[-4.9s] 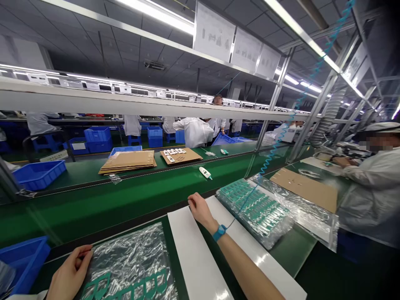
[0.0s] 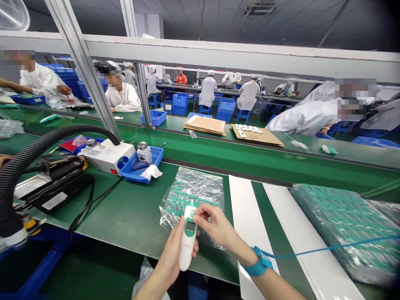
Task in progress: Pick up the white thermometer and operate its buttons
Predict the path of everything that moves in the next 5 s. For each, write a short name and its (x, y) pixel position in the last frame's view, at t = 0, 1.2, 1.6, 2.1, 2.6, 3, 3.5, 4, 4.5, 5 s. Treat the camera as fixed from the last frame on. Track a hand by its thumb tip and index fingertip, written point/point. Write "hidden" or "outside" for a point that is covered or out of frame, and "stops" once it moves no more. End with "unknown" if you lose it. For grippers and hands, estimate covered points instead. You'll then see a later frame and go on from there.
white thermometer: (188, 239) (241, 238) (240, 236) (240, 236) (241, 236) (241, 238) (241, 237) (232, 234) (228, 238) (228, 238)
green display faceplate: (190, 227) (243, 230) (243, 230) (243, 231) (243, 231) (243, 231) (244, 230) (233, 225) (229, 228) (229, 229)
left hand: (184, 215)/(196, 229) (244, 221)/(246, 224) (243, 221)/(244, 223) (244, 220)/(243, 222) (244, 219)/(240, 221) (244, 219)/(240, 221) (244, 220)/(243, 222) (227, 213)/(239, 228) (224, 217)/(234, 227) (235, 238)/(235, 224)
right hand: (194, 217)/(197, 221) (267, 221)/(262, 221) (266, 222)/(262, 221) (267, 224)/(263, 223) (266, 222)/(264, 224) (268, 223)/(265, 226) (265, 220)/(265, 225) (249, 220)/(248, 225) (233, 220)/(235, 226) (235, 223)/(237, 228)

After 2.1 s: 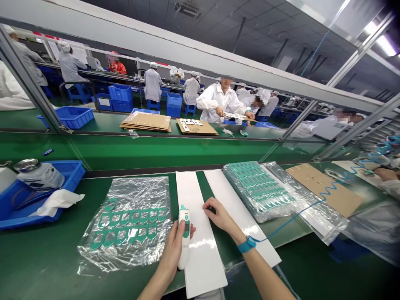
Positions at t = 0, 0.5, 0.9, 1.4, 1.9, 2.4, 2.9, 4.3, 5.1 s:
white thermometer: (184, 237) (184, 236) (184, 238) (184, 237) (171, 242) (166, 251) (165, 252) (165, 252) (162, 253)
green display faceplate: (186, 229) (186, 229) (186, 229) (187, 229) (172, 231) (167, 238) (167, 240) (167, 242) (162, 241)
left hand: (185, 219)/(187, 219) (185, 217)/(184, 219) (185, 217)/(185, 219) (185, 219)/(187, 219) (165, 221)/(179, 230) (161, 228)/(174, 233) (172, 248)/(173, 230) (166, 239)/(168, 225) (171, 241)/(172, 235)
right hand: (208, 210)/(204, 210) (206, 209)/(205, 211) (207, 209)/(205, 213) (205, 208)/(206, 212) (182, 223)/(185, 226) (167, 230)/(172, 233) (169, 232)/(173, 236) (169, 234)/(169, 241) (170, 229)/(172, 223)

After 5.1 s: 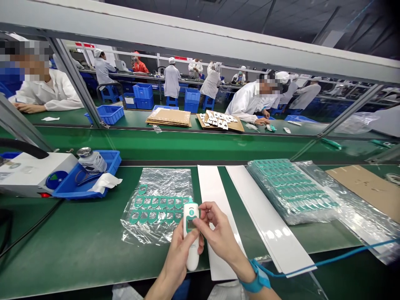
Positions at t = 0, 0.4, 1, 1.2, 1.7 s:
left hand: (199, 225)/(198, 221) (191, 220)/(195, 218) (192, 221)/(197, 223) (185, 218)/(195, 230) (188, 217)/(196, 220)
right hand: (198, 215)/(199, 210) (199, 214)/(199, 212) (198, 211)/(198, 210) (197, 211)/(198, 210) (198, 207)/(198, 205)

